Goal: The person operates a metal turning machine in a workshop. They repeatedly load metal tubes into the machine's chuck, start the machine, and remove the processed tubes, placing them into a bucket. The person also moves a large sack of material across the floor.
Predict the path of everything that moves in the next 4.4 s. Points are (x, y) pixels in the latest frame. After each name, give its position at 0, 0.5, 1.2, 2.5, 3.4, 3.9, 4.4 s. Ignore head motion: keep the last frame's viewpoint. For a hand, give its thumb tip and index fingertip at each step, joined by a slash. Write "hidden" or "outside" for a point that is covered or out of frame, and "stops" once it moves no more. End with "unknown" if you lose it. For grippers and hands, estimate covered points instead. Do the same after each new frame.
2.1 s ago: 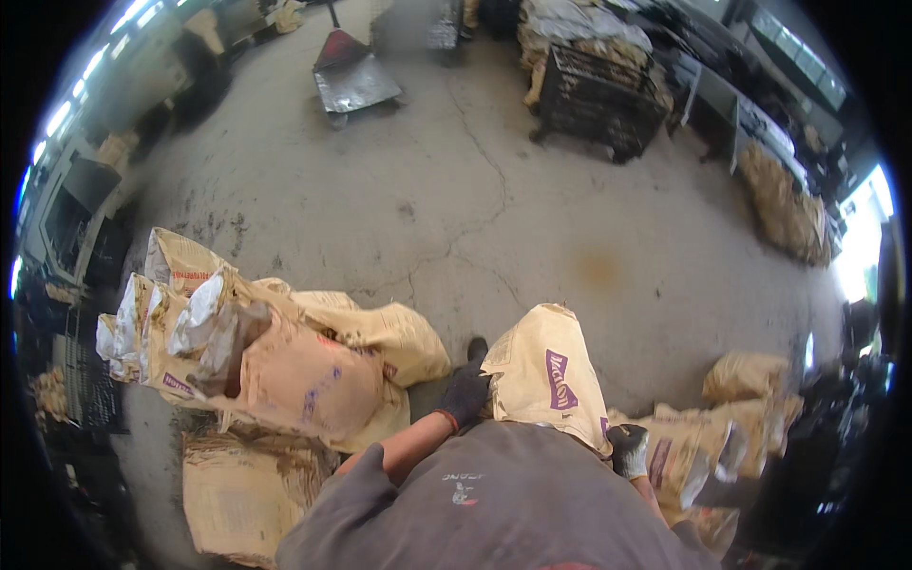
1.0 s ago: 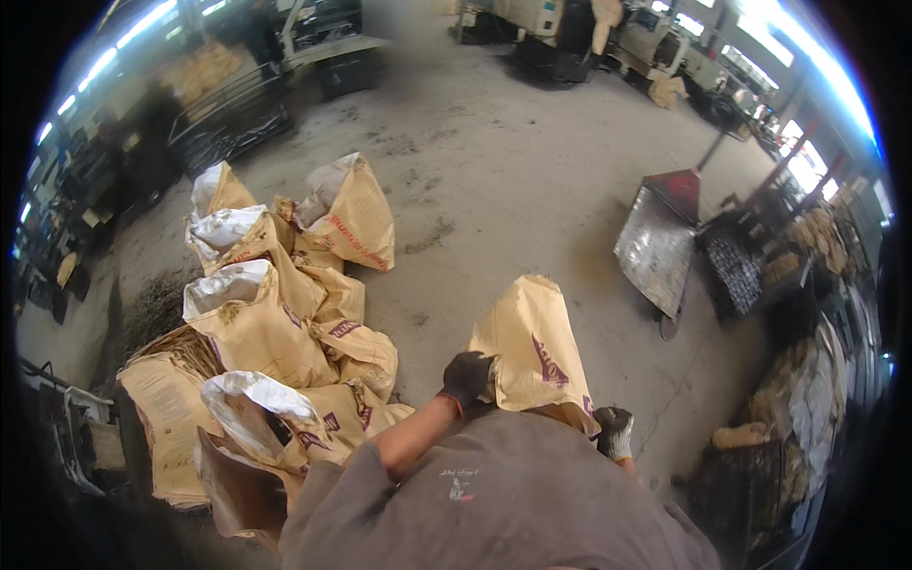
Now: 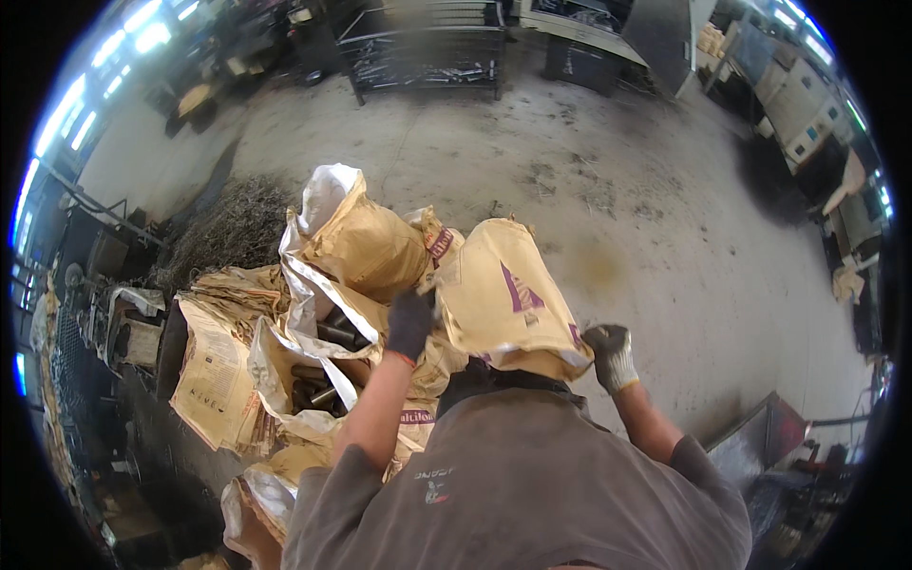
filled brown paper sack with purple logo: (506, 299) (433, 271) (445, 275) (445, 275) (445, 275) (445, 275) hidden
empty brown paper sack with white lining: (217, 378) (217, 378) (217, 378) (217, 378) (204, 366) (117, 457) (97, 434)
left hand: (429, 296)/(431, 297) (432, 340)/(421, 333) (562, 544)/(562, 541) outside (211, 537)/(213, 534) (126, 476)/(132, 475) (94, 444)/(98, 443)
right hand: (583, 334)/(586, 343) (459, 238)/(466, 237) (506, 356)/(515, 355) (250, 492)/(255, 488) (216, 405)/(221, 403) (135, 484)/(137, 483) (97, 412)/(99, 410)

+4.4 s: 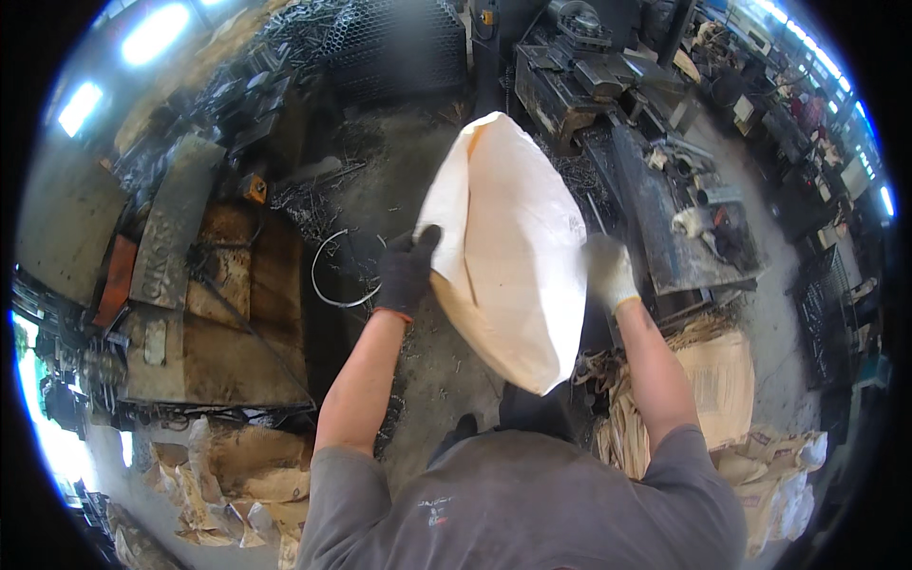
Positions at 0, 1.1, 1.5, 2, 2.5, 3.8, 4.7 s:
empty brown paper sack with white lining: (502, 254) (388, 178) (361, 183) (363, 245) (363, 278) (388, 270) (389, 273)
left hand: (435, 230)/(437, 236) (401, 164)/(414, 169) (365, 154)/(375, 163) (377, 250)/(378, 257) (357, 334)/(365, 344) (367, 303)/(369, 317) (429, 270)/(441, 272)
right hand: (576, 246)/(577, 246) (360, 191)/(363, 189) (347, 194)/(348, 193) (332, 248)/(333, 251) (319, 285)/(313, 288) (426, 213)/(427, 225) (366, 228)/(363, 232)

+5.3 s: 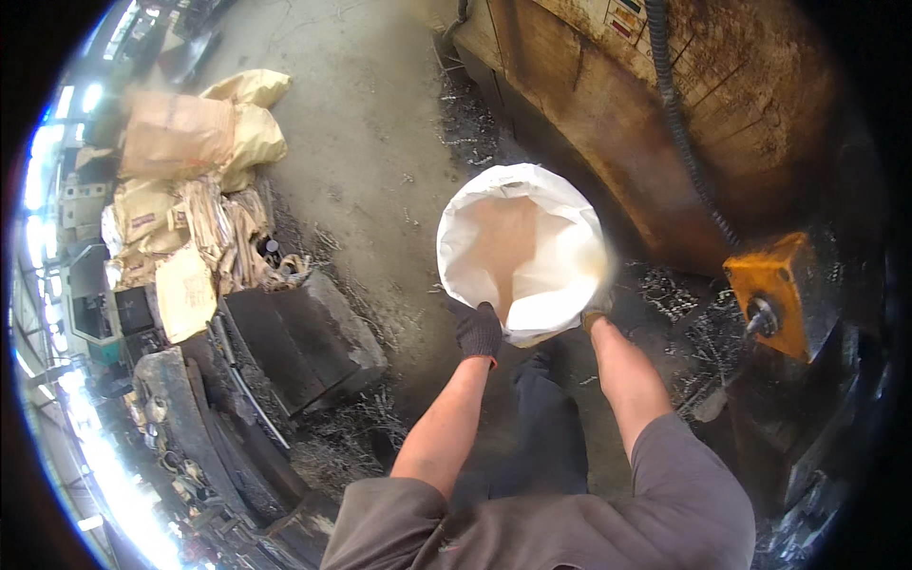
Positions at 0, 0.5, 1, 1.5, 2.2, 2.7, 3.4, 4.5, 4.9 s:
empty brown paper sack with white lining: (522, 256) (423, 332) (374, 386) (494, 455) stops
left hand: (487, 314)/(477, 313) (392, 392)/(367, 383) (360, 417)/(359, 415) (578, 288)/(568, 266) (633, 261)/(628, 257) (761, 352)/(757, 329) unknown
right hand: (577, 289)/(583, 281) (625, 382)/(629, 374) (634, 500)/(636, 496) (702, 533)/(705, 520) unknown

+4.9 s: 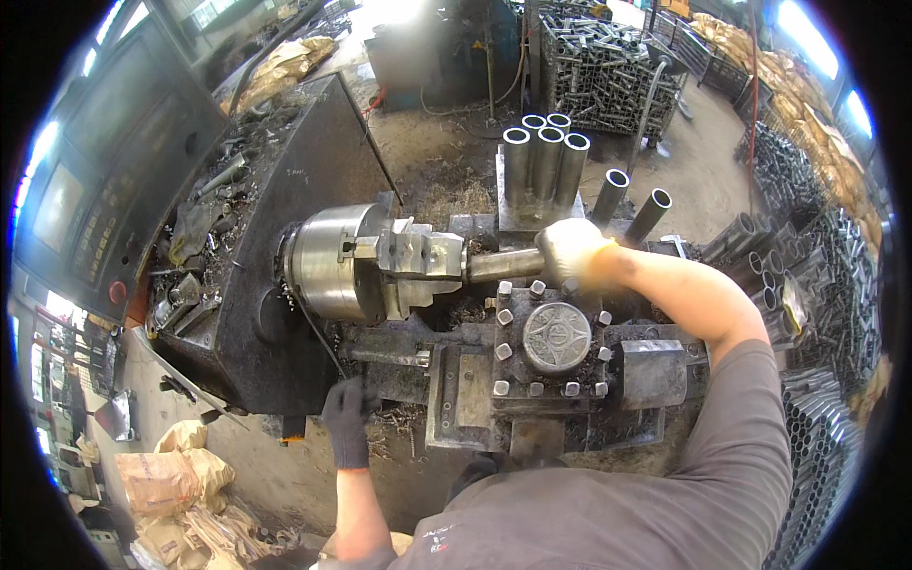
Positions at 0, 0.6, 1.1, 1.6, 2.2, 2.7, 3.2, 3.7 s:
steel tube: (565, 273) (565, 273) (565, 273) (639, 216) (633, 492) (455, 523) outside outside
steel tube: (510, 264) (463, 254) (471, 259) (471, 259) (471, 259) hidden hidden hidden
left hand: (349, 387)/(353, 382) (273, 442)/(288, 450) (284, 460)/(288, 458) (232, 422)/(206, 411) (184, 289)/(151, 271) (460, 514)/(448, 504) outside outside
right hand: (555, 271)/(556, 257) (476, 265)/(456, 238) (597, 260)/(600, 247) (632, 226)/(630, 212) (626, 489)/(621, 471) (458, 535)/(444, 512) outside outside

